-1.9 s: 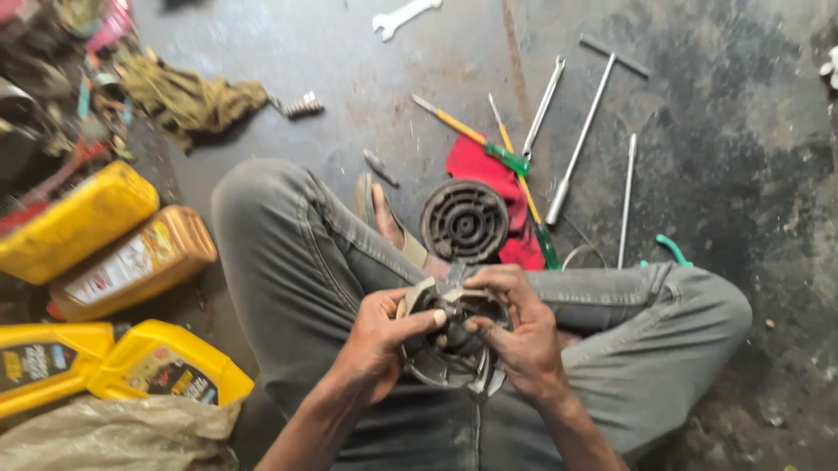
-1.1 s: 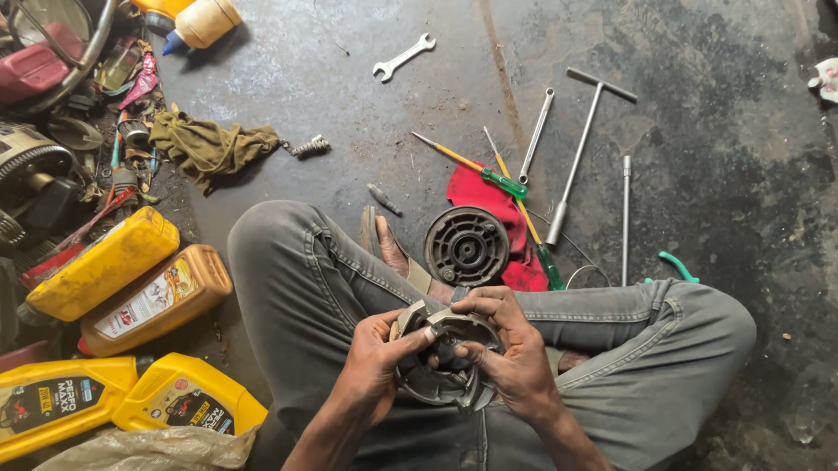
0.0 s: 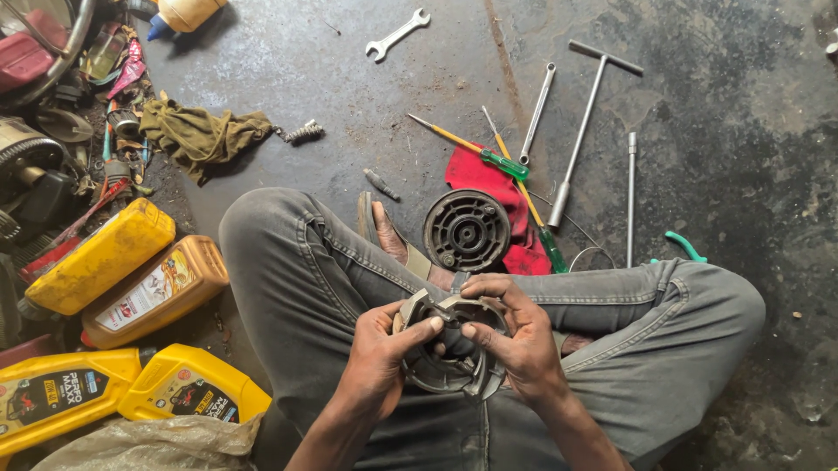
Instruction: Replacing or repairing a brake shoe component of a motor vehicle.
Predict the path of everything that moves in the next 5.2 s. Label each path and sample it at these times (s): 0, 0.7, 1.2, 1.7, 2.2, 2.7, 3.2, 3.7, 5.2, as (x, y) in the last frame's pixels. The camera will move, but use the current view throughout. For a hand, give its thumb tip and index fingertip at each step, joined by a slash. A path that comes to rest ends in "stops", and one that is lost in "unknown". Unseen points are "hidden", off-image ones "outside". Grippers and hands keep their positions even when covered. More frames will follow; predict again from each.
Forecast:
pair of curved metal brake shoes with spring: (452, 344) (455, 349) (461, 343) (463, 344) (463, 341) (472, 335) stops
left hand: (436, 322)/(444, 316) (407, 303)/(420, 311) (428, 305)/(427, 302) (431, 307)/(430, 306) (429, 302)/(433, 299) (441, 303)/(443, 288) (450, 304)/(446, 288) stops
right hand: (464, 331)/(467, 296) (470, 332)/(476, 299) (473, 325)/(475, 294) (477, 321)/(479, 289) (479, 319)/(480, 291) (488, 310)/(483, 286) (493, 311)/(488, 287) (480, 324)/(488, 291) (484, 318)/(491, 281)

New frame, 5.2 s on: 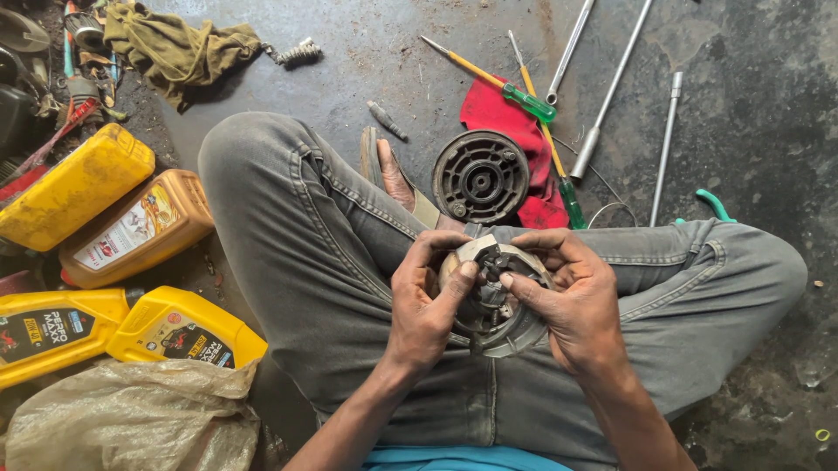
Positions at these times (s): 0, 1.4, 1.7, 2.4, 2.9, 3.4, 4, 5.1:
left hand: (473, 265)/(470, 244) (488, 270)/(485, 244) (488, 268)/(485, 244) (491, 272)/(490, 246) (491, 267)/(490, 243) (493, 266)/(491, 243) (492, 268)/(493, 245) (501, 273)/(488, 241)
right hand: (507, 281)/(516, 241) (520, 280)/(529, 243) (534, 279)/(531, 243) (517, 282)/(530, 241) (518, 281)/(530, 242) (518, 279)/(530, 243) (514, 275)/(530, 243) (520, 270)/(535, 241)

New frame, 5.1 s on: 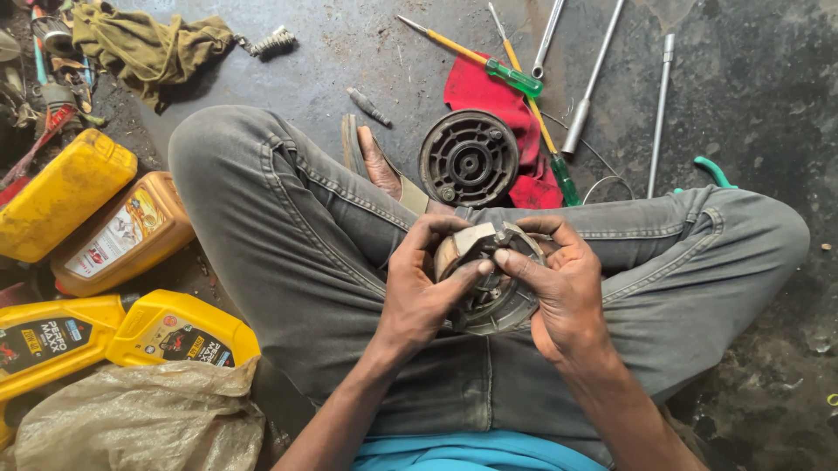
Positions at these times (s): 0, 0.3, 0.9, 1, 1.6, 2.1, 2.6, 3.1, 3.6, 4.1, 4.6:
pair of curved metal brake shoes with spring: (490, 279) (491, 279) (494, 278) (495, 278) (493, 284) (494, 286) (493, 284) (500, 290) (497, 294) (498, 293) (493, 288)
left hand: (484, 260)/(470, 229) (478, 253)/(464, 227) (487, 255)/(479, 231) (484, 254)/(475, 231) (483, 258)/(475, 235) (485, 261)/(478, 239) (484, 260)/(475, 237) (472, 249)/(484, 234) (471, 245)/(483, 231) (491, 272)/(486, 236) (489, 264)/(480, 234)
right hand: (504, 256)/(518, 225) (521, 250)/(527, 225) (535, 248)/(533, 225) (537, 248)/(530, 226) (514, 272)/(518, 235) (518, 276)/(521, 237) (517, 271)/(523, 237) (520, 259)/(519, 238) (519, 260)/(515, 240) (522, 261)/(522, 237) (508, 267)/(516, 241)

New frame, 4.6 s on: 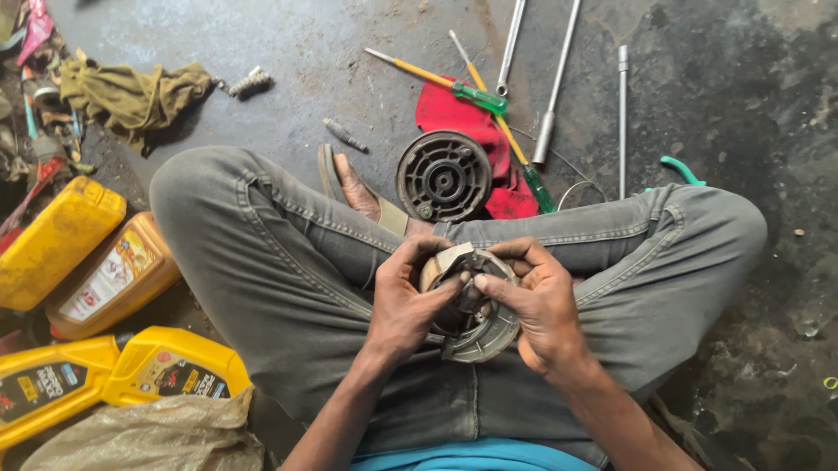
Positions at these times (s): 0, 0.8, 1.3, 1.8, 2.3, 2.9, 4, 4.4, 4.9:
pair of curved metal brake shoes with spring: (471, 302) (480, 303) (481, 303) (478, 301) (479, 303) (486, 312) (465, 275) (459, 267) (460, 263)
left hand: (465, 279)/(455, 251) (444, 256)/(454, 250) (450, 255)/(454, 248) (446, 255)/(450, 248) (446, 254)/(447, 250) (477, 271)/(465, 253) (449, 231)/(448, 213) (440, 218)/(444, 211) (449, 221)/(445, 210)
right hand: (484, 280)/(491, 254) (489, 273)/(497, 254) (489, 278)/(497, 254) (484, 278)/(494, 253) (486, 279)/(494, 254) (503, 275)/(495, 252) (493, 233)/(485, 215) (482, 226)/(478, 210) (486, 220)/(489, 205)

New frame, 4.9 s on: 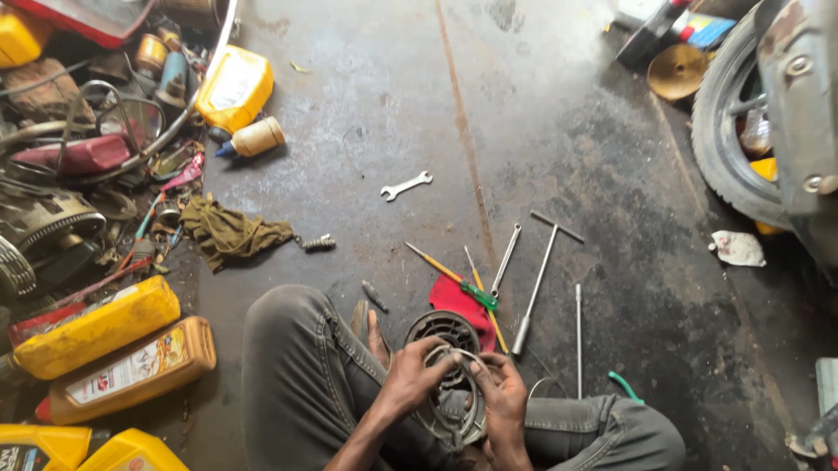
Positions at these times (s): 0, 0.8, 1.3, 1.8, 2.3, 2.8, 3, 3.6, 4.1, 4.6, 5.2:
pair of curved metal brake shoes with spring: (452, 395) (462, 389) (472, 362) (464, 336) (466, 332) (467, 354) (465, 349) (456, 345) stops
left hand: (454, 353)/(450, 347) (463, 364)/(446, 347) (461, 344)/(465, 323) (452, 320)/(451, 303) (455, 321)/(444, 303) (451, 343)/(444, 333) (447, 340)/(440, 328) (443, 334)/(436, 316) (442, 330)/(431, 328) (440, 324)/(436, 334) (443, 326)/(433, 338)
right hand: (477, 364)/(479, 355) (473, 379)/(487, 363) (481, 360)/(496, 351) (474, 329)/(491, 319) (474, 324)/(493, 307) (476, 344)/(487, 325) (472, 340)/(483, 321) (467, 335)/(476, 312) (467, 332)/(475, 313) (465, 333)/(475, 316) (470, 332)/(482, 318)

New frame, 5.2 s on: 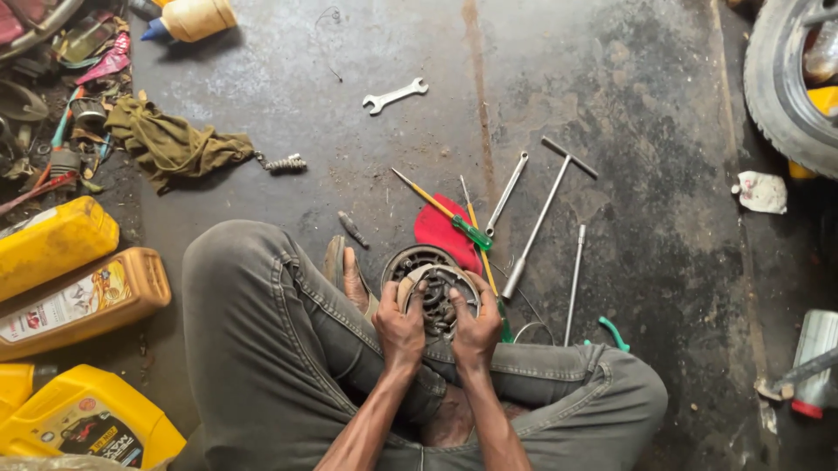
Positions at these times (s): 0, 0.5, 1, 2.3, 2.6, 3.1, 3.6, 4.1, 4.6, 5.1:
pair of curved metal brake shoes with spring: (436, 302) (444, 311) (453, 312) (451, 322) (455, 324) (449, 327) (447, 321) (447, 318) (441, 320) (427, 296)
left hand: (423, 281)/(410, 292) (433, 289)/(424, 286) (438, 294)/(436, 272) (441, 292)/(441, 275) (452, 293)/(459, 272) (463, 291)/(460, 282) (456, 284)/(466, 272) (457, 282)/(464, 271) (461, 289)/(466, 275) (436, 278)/(428, 268)
right hand: (454, 287)/(468, 271) (461, 294)/(470, 282) (470, 284)/(468, 281) (475, 295)/(477, 290) (483, 294)/(482, 291) (475, 292)/(469, 291) (467, 282)/(462, 278) (468, 280)/(463, 276) (465, 281)/(457, 277) (433, 281)/(434, 275)

